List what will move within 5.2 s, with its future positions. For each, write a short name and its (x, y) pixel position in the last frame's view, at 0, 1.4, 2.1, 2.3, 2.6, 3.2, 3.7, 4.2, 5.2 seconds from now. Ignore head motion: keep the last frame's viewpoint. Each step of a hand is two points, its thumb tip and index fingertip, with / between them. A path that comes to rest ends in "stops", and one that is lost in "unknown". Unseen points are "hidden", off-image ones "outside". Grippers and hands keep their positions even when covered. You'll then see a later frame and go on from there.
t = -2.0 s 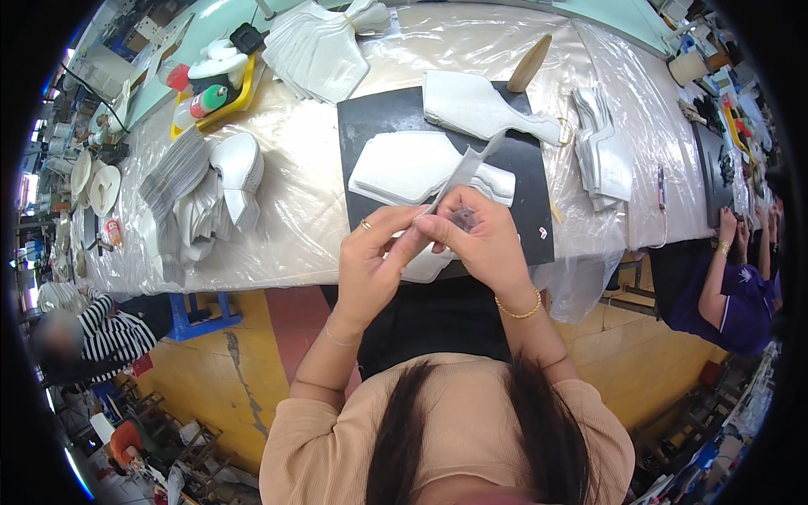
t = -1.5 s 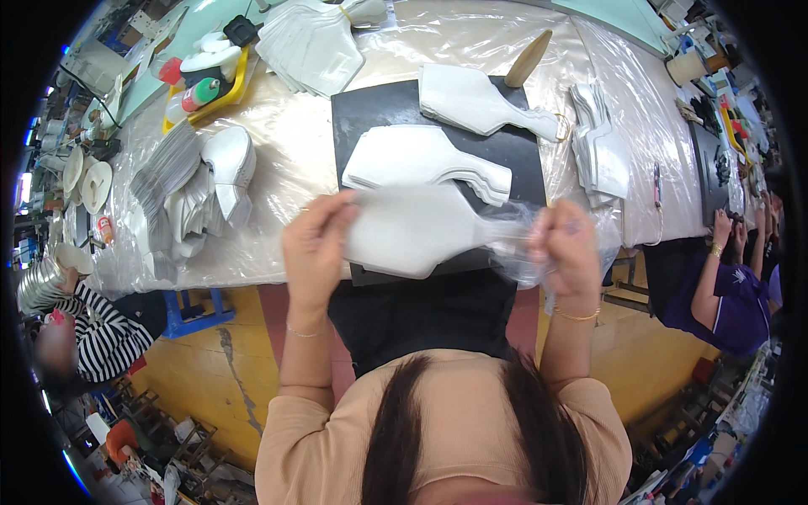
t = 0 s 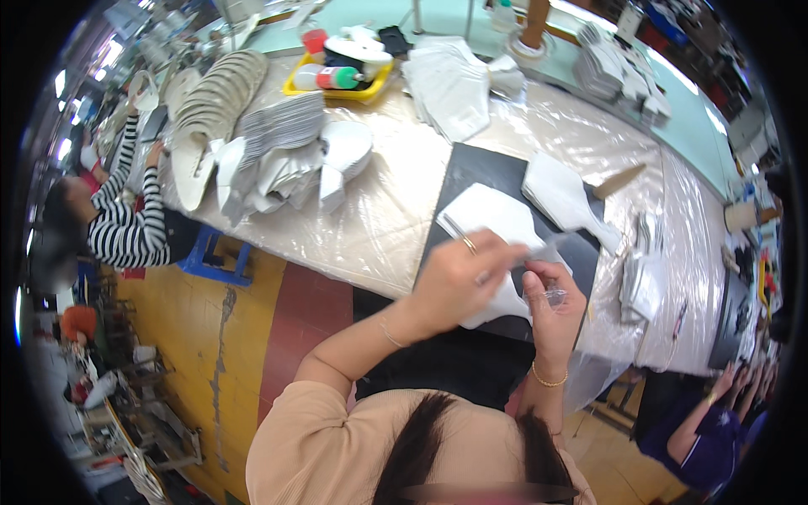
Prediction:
white paddle-shaped shoe panel: (533, 251) (518, 276) (535, 260) (540, 265) (542, 267) (517, 281) (488, 292) (504, 298) (504, 298)
white paddle-shaped shoe panel: (495, 217) (495, 217) (495, 217) (495, 217) (495, 217) (495, 217) (495, 217) (495, 217) (509, 263)
crumpled clear plastic film: (553, 294) (552, 307) (560, 293) (557, 293) (555, 300) (600, 315) (689, 388) (653, 338) (539, 298)
left hand: (498, 259)/(515, 242) (515, 289)/(521, 266) (513, 283)/(524, 265) (515, 289)/(527, 271) (509, 288)/(520, 271) (462, 257)/(474, 241) (428, 265)/(437, 249) (461, 222)/(447, 193) (491, 278)/(515, 265)
right hand: (530, 276)/(533, 277) (524, 296)/(528, 295) (534, 278)/(546, 287) (529, 279)/(539, 288) (528, 283)/(534, 295) (602, 300)/(608, 309) (702, 385)/(698, 390) (648, 318)/(653, 322) (508, 282)/(512, 278)

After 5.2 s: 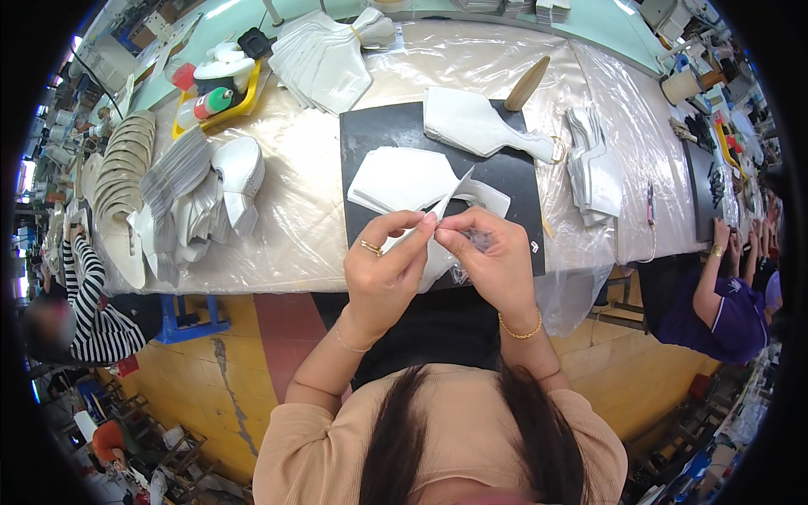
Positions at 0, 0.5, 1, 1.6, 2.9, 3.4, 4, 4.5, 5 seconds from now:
white paddle-shaped shoe panel: (437, 212) (439, 213) (448, 206) (440, 239) (420, 251) stops
crumpled clear plastic film: (477, 239) (478, 240) (461, 250) (513, 236) (536, 253) (543, 257) (503, 249) (499, 253) (575, 251)
left hand: (418, 237)/(435, 215) (421, 242)/(437, 222) (425, 251)/(424, 226) (395, 237)/(401, 224) (468, 282)/(473, 233) (465, 281)/(476, 251) (457, 294)/(472, 262) unknown
right hand: (436, 235)/(440, 228) (443, 239)/(445, 235) (437, 252)/(441, 250) (485, 234)/(496, 232) (517, 248)/(521, 244) (522, 248)/(525, 245) (487, 248)/(495, 241) (484, 254)/(490, 247) (578, 226)/(572, 231)

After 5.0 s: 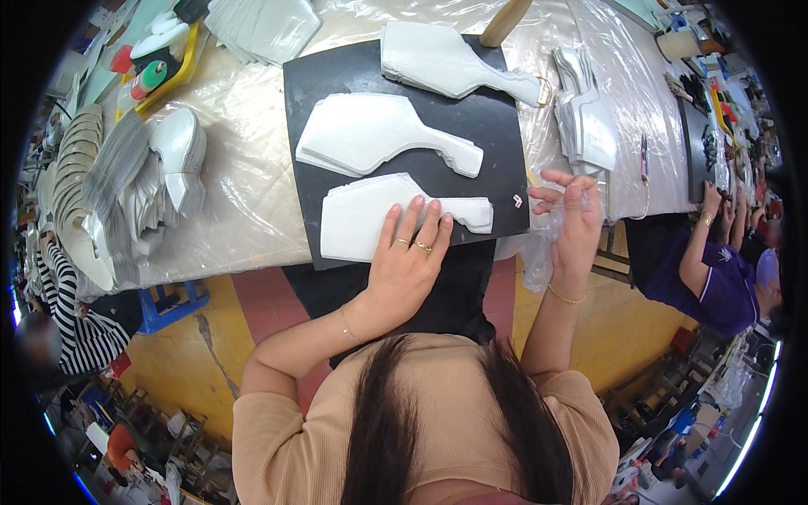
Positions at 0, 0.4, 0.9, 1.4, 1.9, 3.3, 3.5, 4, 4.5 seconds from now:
white paddle-shaped shoe panel: (371, 130) (371, 130) (371, 130) (376, 119) (410, 125) (403, 236) (380, 234) (379, 219) (376, 238)
crumpled clear plastic film: (566, 208) (498, 208) (574, 206) (469, 198) (462, 186) (501, 209) (570, 224) (662, 245) (569, 197)
left hand: (434, 253)/(448, 218) (442, 247)/(454, 217) (392, 161)/(374, 129) (330, 136)/(320, 124) (400, 189)/(420, 154) (358, 219)/(362, 190) (330, 223)/(330, 196) (337, 212)/(334, 188) (324, 116)/(306, 101)
right hand: (570, 181)/(562, 185) (476, 206)/(492, 201) (561, 181)/(560, 184) (428, 188)/(432, 176) (416, 179)/(425, 173) (467, 221)/(491, 202) (537, 221)/(555, 225) (690, 220)/(688, 235) (532, 186)/(548, 174)

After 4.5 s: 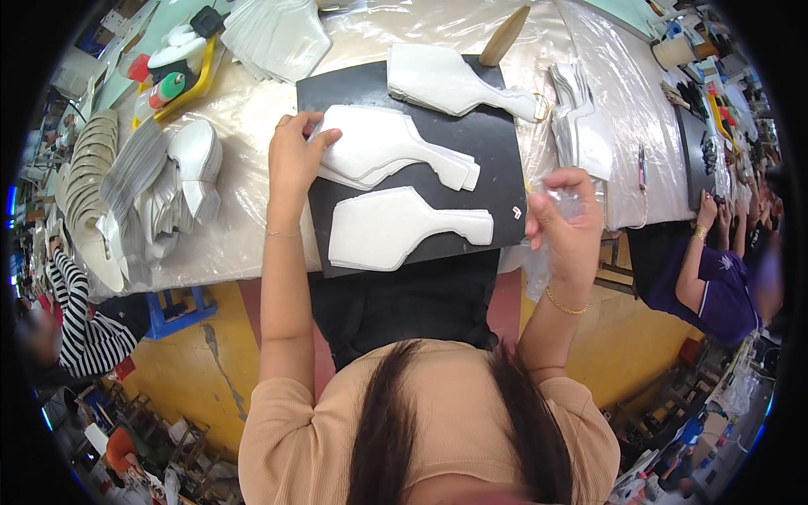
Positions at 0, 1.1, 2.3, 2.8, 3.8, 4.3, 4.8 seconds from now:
white paddle-shaped shoe panel: (376, 143) (381, 182) (382, 227) stops
white paddle-shaped shoe panel: hidden (370, 145) (370, 145) (378, 143) (420, 164) (422, 150) (407, 209)
crumpled clear plastic film: (563, 206) (423, 203) (657, 230) (541, 226) (448, 199) (462, 201) (487, 195)
left hand: (335, 133)/(317, 118) (381, 214)/(375, 175) (339, 222)/(336, 201) (345, 139)/(320, 117) (396, 203)/(408, 178) (384, 188)/(385, 169) (355, 201)/(358, 186)
right hand: (528, 196)/(542, 185) (390, 201)/(395, 201) (682, 218)/(685, 223) (567, 188)/(536, 205) (412, 198)/(418, 199) (438, 192)/(441, 194) (445, 206)/(477, 193)

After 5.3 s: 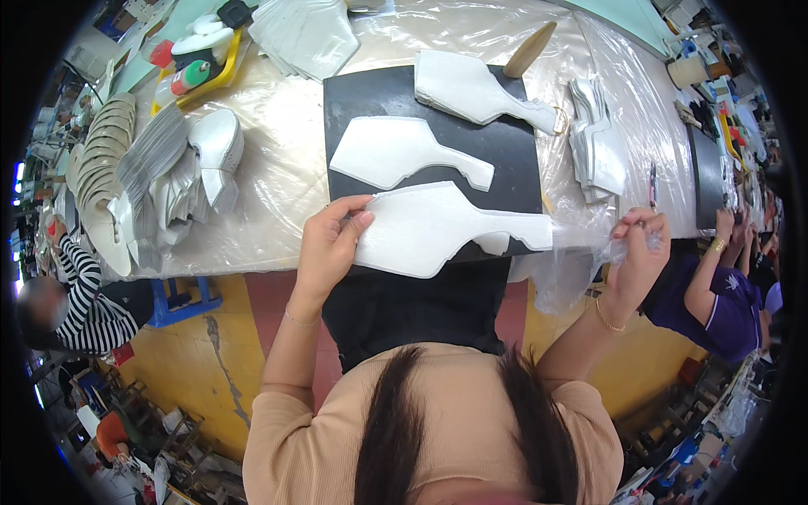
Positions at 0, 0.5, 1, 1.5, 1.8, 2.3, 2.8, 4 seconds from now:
white paddle-shaped shoe panel: (391, 149) (395, 148) (407, 143) (443, 174) (448, 178) (466, 168) (479, 144) (456, 149)
crumpled clear plastic film: (631, 237) (628, 227) (486, 213) (478, 213) (476, 215) (507, 216) (479, 197) (484, 190)
left hand: (367, 214)/(368, 201) (367, 151)/(334, 127) (366, 151)/(363, 131) (414, 207)/(439, 178) (417, 215)/(437, 191) (404, 199)/(411, 177) (412, 206)/(420, 183) (402, 194)/(410, 177)
right hand: (629, 224)/(641, 234) (610, 213)/(625, 206) (454, 204)/(453, 190) (437, 205)/(442, 201) (440, 212)/(447, 207) (483, 211)/(485, 211) (420, 211)/(453, 176) (447, 182)/(459, 185)

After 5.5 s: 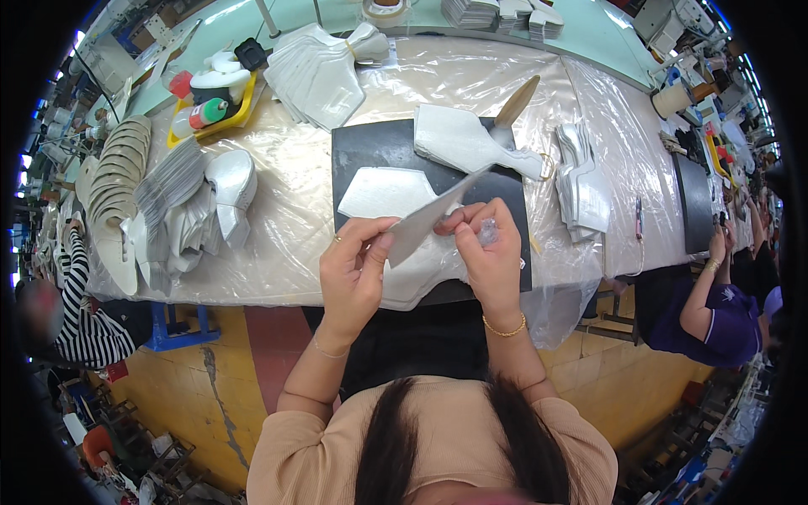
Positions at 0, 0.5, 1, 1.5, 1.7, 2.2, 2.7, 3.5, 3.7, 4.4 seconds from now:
white paddle-shaped shoe panel: (427, 221) (363, 238) (407, 265) (407, 265) (407, 265) (407, 265) (407, 265) hidden hidden hidden
white paddle-shaped shoe panel: (389, 193) (389, 193) (389, 193) (371, 189) (424, 204) (430, 207) (455, 227) (419, 262) (409, 269) (412, 264)
crumpled clear plastic film: (486, 232) (575, 247) (592, 248) (533, 247) (464, 247) (474, 256) (465, 272) (485, 261) (515, 273) (569, 300)
left hand: (388, 234)/(395, 221) (286, 225)/(288, 213) (356, 222)/(340, 203) (331, 182)/(317, 164) (372, 225)/(371, 198) (418, 247)/(436, 223) (421, 268)/(432, 244) (381, 251)/(387, 238) (359, 248)/(364, 233) (390, 296)/(383, 222)
right hand: (455, 225)/(468, 227) (550, 238)/(558, 247) (582, 228)/(588, 223) (506, 231)/(510, 233) (430, 235)/(430, 229) (437, 245)/(440, 245) (440, 261)/(439, 263) (445, 271)/(469, 251) (490, 273)/(505, 271) (570, 298)/(584, 291)

